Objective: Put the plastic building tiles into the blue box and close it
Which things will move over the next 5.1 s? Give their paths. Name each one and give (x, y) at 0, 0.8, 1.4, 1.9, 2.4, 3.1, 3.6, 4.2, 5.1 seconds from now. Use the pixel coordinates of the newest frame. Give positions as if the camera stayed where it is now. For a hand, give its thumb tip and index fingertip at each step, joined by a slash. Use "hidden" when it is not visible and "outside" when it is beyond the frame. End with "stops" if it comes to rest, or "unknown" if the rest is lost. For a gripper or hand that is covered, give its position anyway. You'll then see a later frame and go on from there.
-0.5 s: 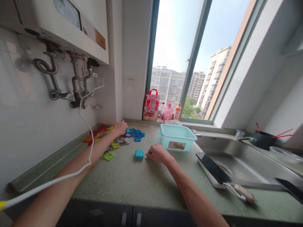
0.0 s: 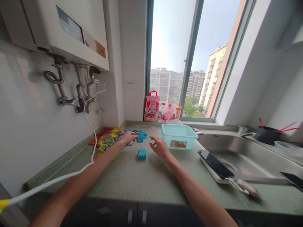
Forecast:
stack of turquoise square tiles: (142, 154) (142, 154) (142, 154) (142, 154) (142, 154) (143, 151) (146, 151) (147, 148) (147, 148)
small bunch of turquoise tiles: (138, 134) (146, 146) (145, 145) (145, 144) (145, 144) (145, 144) (145, 144) (149, 141) (146, 144)
left hand: (140, 136)/(138, 137) (144, 144)/(144, 143) (144, 144)/(145, 144) (140, 147)/(138, 150) (139, 159)/(137, 155) (139, 157)/(140, 153) (143, 156)/(146, 147) (146, 152)/(146, 138) (146, 155)/(147, 143)
right hand: (151, 144)/(148, 138) (149, 148)/(148, 146) (150, 149)/(148, 149) (147, 153)/(148, 153) (147, 152)/(149, 154) (147, 147)/(150, 152) (148, 147)/(149, 150) (151, 143)/(152, 141) (149, 146)/(148, 144)

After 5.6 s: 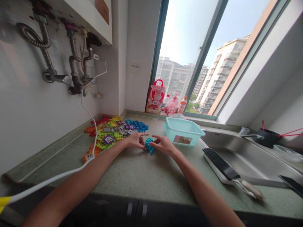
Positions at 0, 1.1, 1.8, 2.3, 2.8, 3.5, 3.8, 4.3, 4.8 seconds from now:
stack of turquoise square tiles: (149, 146) (148, 143) (147, 144) (146, 144) (148, 143) (179, 122) (177, 125) hidden hidden
small bunch of turquoise tiles: (149, 141) (148, 140) (147, 142) (146, 142) (147, 141) (179, 120) (177, 123) hidden hidden
left hand: (146, 150)/(150, 135) (146, 151)/(145, 147) (143, 150)/(148, 138) (144, 151)/(148, 143) (145, 149)/(146, 142) (146, 144)/(147, 136) (146, 145)/(147, 136) (145, 143)/(145, 139) (137, 128)/(137, 126)
right hand: (150, 144)/(150, 137) (148, 147)/(148, 141) (151, 148)/(149, 136) (149, 151)/(146, 143) (149, 150)/(149, 143) (178, 126)/(183, 124) (178, 126)/(183, 123) (152, 141)/(150, 141) (151, 142)/(150, 142)

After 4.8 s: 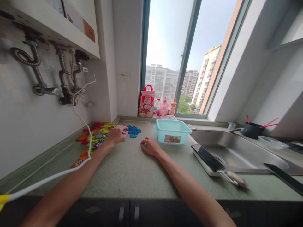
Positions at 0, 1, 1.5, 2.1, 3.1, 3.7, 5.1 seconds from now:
few turquoise tiles: hidden (123, 122) (134, 135) (134, 149) (136, 150) (136, 149) (136, 144)
left hand: (128, 132)/(128, 131) (124, 124)/(122, 123) (132, 136)/(131, 135) (130, 155)/(135, 146) (130, 152)/(134, 148) (133, 152)/(136, 146) (127, 137)/(130, 135)
right hand: (142, 145)/(141, 145) (142, 145)/(141, 144) (145, 138)/(144, 137) (136, 155)/(135, 146) (139, 153)/(138, 147) (137, 153)/(136, 146) (138, 151)/(137, 139)

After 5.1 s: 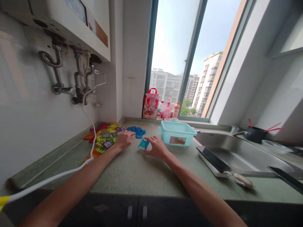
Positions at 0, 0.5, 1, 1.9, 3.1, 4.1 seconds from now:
few turquoise tiles: (143, 144) (174, 125) hidden hidden hidden hidden
stack of dark blue tiles: hidden hidden hidden hidden (130, 149) (143, 150)
blue square tile: hidden hidden hidden hidden (141, 148) (147, 152)
left hand: (134, 136)/(136, 135) (135, 141)/(134, 136) (137, 138)/(137, 133) (152, 138)/(152, 133) (128, 144)/(134, 142) (132, 143)/(132, 136)
right hand: (145, 150)/(144, 138) (173, 128)/(179, 122) (146, 143)/(143, 136) (150, 138)/(149, 134) (145, 153)/(144, 149) (140, 154)/(138, 150)

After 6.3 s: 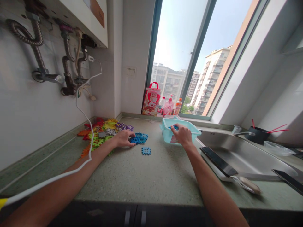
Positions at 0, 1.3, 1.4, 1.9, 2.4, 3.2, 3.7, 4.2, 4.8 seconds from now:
blue square tile: (146, 151) (146, 151) (146, 151) (146, 152) (176, 121) hidden hidden hidden hidden
blue openwork tile: hidden (151, 142) (150, 142) (148, 150) (176, 119) hidden hidden hidden hidden
stack of dark blue tiles: (134, 140) (136, 143) (136, 143) (136, 143) (137, 143) (137, 143) (143, 146) (168, 122) hidden
left hand: (134, 144)/(135, 138) (135, 147)/(137, 141) (136, 147)/(137, 141) (135, 147)/(137, 141) (137, 147)/(140, 141) (134, 146)/(138, 142) (136, 149)/(144, 145) (140, 142)/(145, 137) (140, 144)/(145, 140)
right hand: (172, 127)/(174, 127) (153, 145)/(152, 141) (152, 146)/(150, 142) (149, 156)/(146, 151) (176, 124)/(178, 120) (154, 137)/(152, 133) (144, 150)/(143, 144) (169, 126)/(169, 121) (170, 126)/(169, 123)

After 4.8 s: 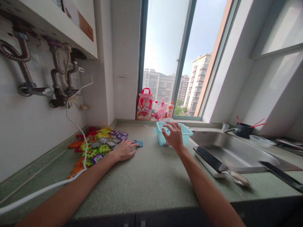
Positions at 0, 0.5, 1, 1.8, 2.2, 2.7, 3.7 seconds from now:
few teal-blue openwork tiles: (138, 144) (143, 148) (140, 147) (163, 124) hidden hidden hidden
purple and white tile: hidden hidden hidden (125, 137) (125, 137) (138, 144) (144, 146)
left hand: (136, 151)/(140, 146) (137, 155)/(144, 149) (132, 148)/(138, 141) (130, 142)/(124, 136) (125, 139)/(118, 134) (139, 152)/(141, 141) (133, 150)/(134, 143)
right hand: (163, 129)/(162, 127) (145, 152)/(144, 148) (143, 147)/(142, 144) (163, 128)/(165, 124) (163, 130)/(164, 128) (150, 143)/(147, 139) (147, 148)/(145, 146)

